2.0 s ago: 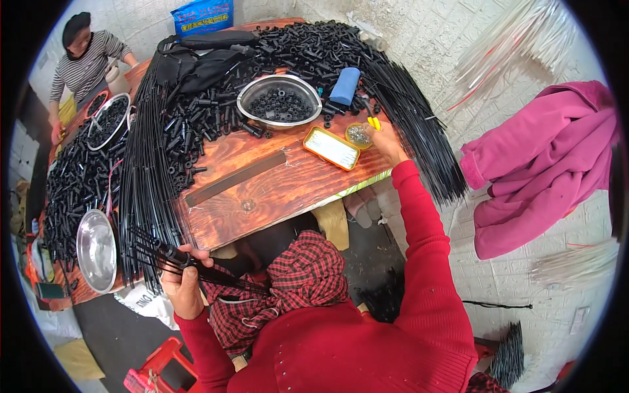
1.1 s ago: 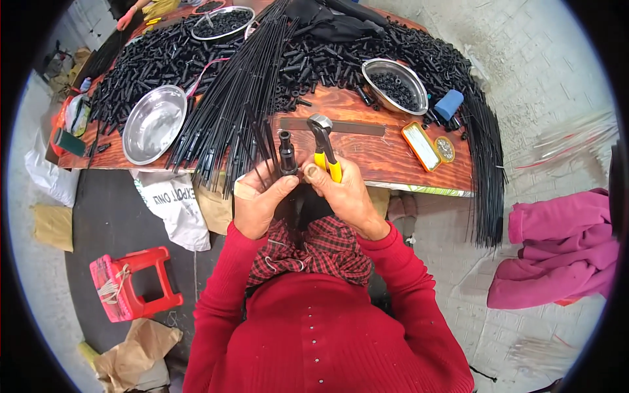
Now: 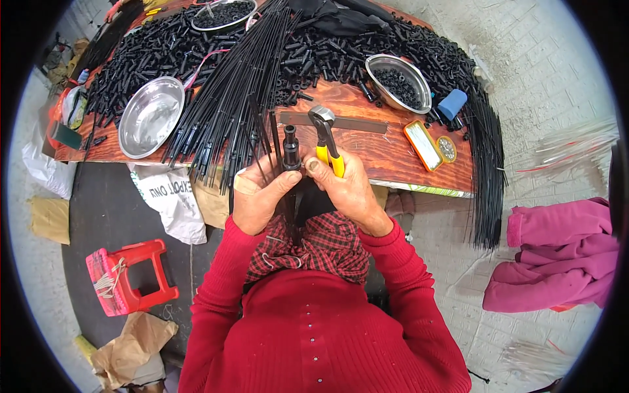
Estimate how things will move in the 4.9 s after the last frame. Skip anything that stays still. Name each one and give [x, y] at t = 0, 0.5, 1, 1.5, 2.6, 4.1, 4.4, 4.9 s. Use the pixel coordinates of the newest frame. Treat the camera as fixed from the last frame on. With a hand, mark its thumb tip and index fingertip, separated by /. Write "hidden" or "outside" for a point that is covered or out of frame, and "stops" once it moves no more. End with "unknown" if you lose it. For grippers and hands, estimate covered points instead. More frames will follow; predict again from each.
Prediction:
black umbrella rib assembly: [292, 189] [291, 189] [291, 188] [289, 189] [285, 185] [286, 183] [278, 182] [284, 184]
yellow-handled pliers: [327, 145] [327, 143] [325, 142] [310, 158] [331, 182] [334, 171] [323, 171] [338, 165]
left hand: [297, 176]/[296, 150] [295, 174]/[295, 150] [294, 173]/[294, 149] [292, 171]/[292, 149] [287, 168]/[291, 145] [287, 161]/[292, 148] [278, 161]/[283, 144] [279, 160]/[290, 146]
right hand: [308, 160]/[306, 165] [307, 157]/[305, 164] [306, 157]/[304, 162] [303, 158]/[311, 155] [328, 195]/[323, 196] [333, 181]/[342, 177] [328, 175]/[335, 166] [344, 169]/[353, 160]

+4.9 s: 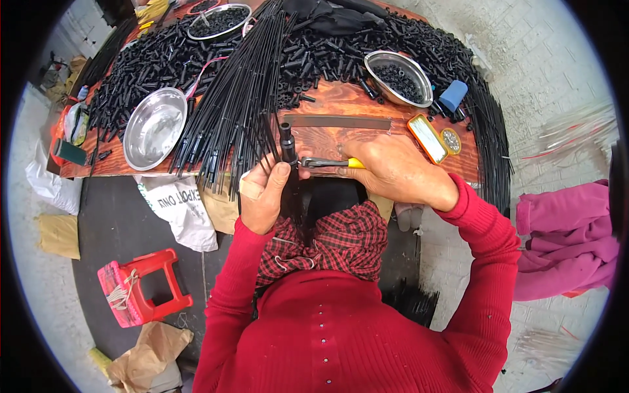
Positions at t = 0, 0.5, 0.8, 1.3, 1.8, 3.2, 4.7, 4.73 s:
black umbrella rib assembly: [292, 187] [288, 184] [289, 192] [293, 192] [293, 196] [285, 200] [294, 206] [294, 206]
yellow-handled pliers: [344, 164] [333, 166] [339, 180] [340, 181] [342, 188] [337, 191] [353, 194] [354, 194]
left hand: [286, 163]/[296, 148] [275, 160]/[284, 146] [282, 170]/[287, 147] [289, 176]/[287, 147] [289, 180]/[287, 151] [279, 184]/[280, 159] [293, 195]/[291, 169] [293, 194]/[291, 169]
right hand: [350, 168]/[359, 159] [333, 172]/[342, 169] [326, 182]/[337, 198] [333, 187]/[339, 198] [334, 196]/[331, 208] [322, 197]/[331, 216] [339, 202]/[352, 218] [340, 202]/[353, 217]

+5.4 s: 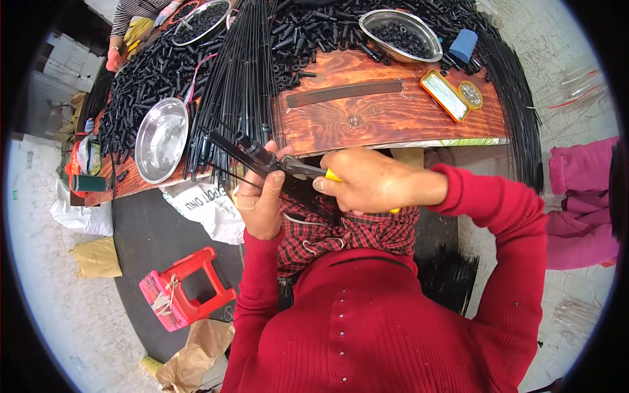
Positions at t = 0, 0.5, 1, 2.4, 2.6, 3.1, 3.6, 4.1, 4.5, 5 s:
black umbrella rib assembly: [292, 184] [286, 181] [290, 182] [247, 221] [240, 229] [225, 214] [323, 174] [475, 212] [376, 205] [362, 202]
yellow-handled pliers: [331, 177] [331, 177] [339, 174] [389, 113] stops
left hand: [279, 172]/[269, 145] [274, 173]/[269, 145] [277, 171]/[268, 144] [192, 256]/[176, 185] [168, 283]/[143, 206] [110, 284]/[91, 245] [168, 197]/[171, 178] [350, 189]/[365, 185] [337, 211]/[347, 212] [305, 209]/[312, 197]
right hand: [320, 186]/[346, 199] [318, 183]/[334, 198] [328, 182]/[346, 200] [359, 219]/[359, 213] [356, 220]/[358, 214] [333, 213]/[330, 194] [421, 180]/[411, 152] [547, 234]/[532, 217] [420, 197]/[427, 193] [352, 173]/[350, 171]

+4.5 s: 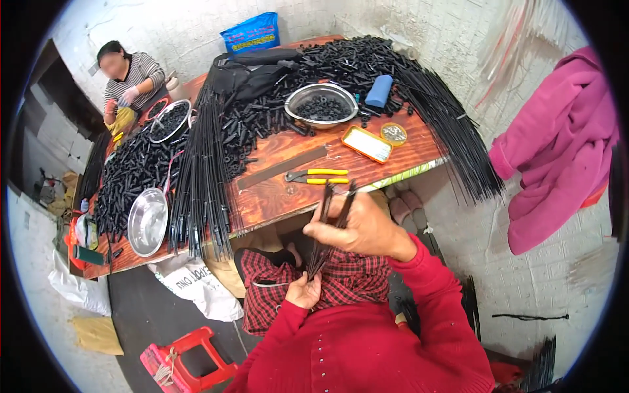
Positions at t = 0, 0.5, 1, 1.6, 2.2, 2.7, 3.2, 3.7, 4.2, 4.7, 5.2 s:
black umbrella rib assembly: [320, 253] [282, 244] [252, 239] [242, 237] [246, 237] [252, 228] [252, 216] [242, 207] [245, 211] [245, 203] [246, 201]
left hand: [303, 271]/[311, 269] [260, 266]/[265, 256] [212, 200]/[224, 195] [209, 193]/[216, 186] [211, 196]/[200, 176] [215, 196]/[205, 183] [222, 186]/[212, 172] [223, 178]/[214, 163] [214, 185]/[206, 171] [218, 180]/[209, 166] [220, 178]/[211, 164]
right hand: [314, 229]/[324, 224] [271, 226]/[267, 224] [236, 228]/[247, 223] [228, 213]/[234, 204] [233, 205]/[243, 199] [226, 203]/[234, 199] [257, 179]/[257, 178] [312, 136]/[310, 138] [314, 114]/[312, 113] [331, 121]/[330, 118] [326, 121]/[328, 119]

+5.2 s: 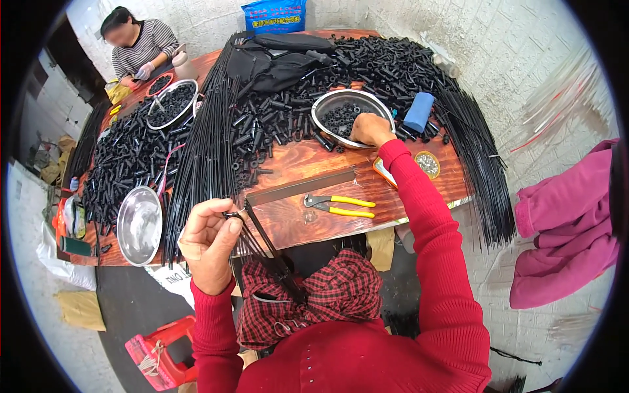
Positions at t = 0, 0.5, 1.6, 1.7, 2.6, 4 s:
black umbrella rib assembly: [269, 256] [266, 259] [260, 263] [256, 264] [258, 288] [257, 289]
small black plastic notch ring: hidden hidden hidden hidden [242, 222] [206, 222]
left hand: [236, 222]/[224, 201] [234, 224]/[221, 204] [240, 224]/[229, 201] [240, 226]/[227, 199] [222, 229]/[242, 218] [194, 231]/[212, 211]
right hand: [355, 135]/[357, 132] [357, 134]/[361, 131] [359, 136]/[361, 135] [359, 137]/[360, 134] [259, 230]/[235, 212] [244, 261]/[245, 256]

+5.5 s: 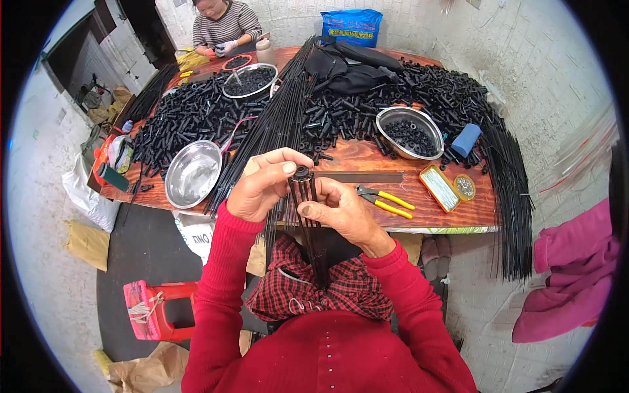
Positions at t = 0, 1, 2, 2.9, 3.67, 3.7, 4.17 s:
black umbrella rib assembly: [313, 234] [311, 236] [314, 237] [308, 244] [309, 235] [308, 235] [296, 233]
small black plastic notch ring: [302, 173] [308, 180] [309, 177] [291, 192] [289, 164] [288, 164] [272, 170]
left hand: [289, 167]/[306, 162] [294, 194]/[308, 168] [301, 193]/[310, 168] [279, 201]/[296, 181] [282, 180]/[283, 154] [282, 180]/[283, 154] [273, 181]/[273, 159]
right hand: [303, 207]/[300, 200] [315, 206]/[308, 204] [316, 203]/[309, 201] [300, 214]/[310, 217] [291, 190]/[298, 195] [288, 191]/[295, 195] [289, 188]/[293, 194]

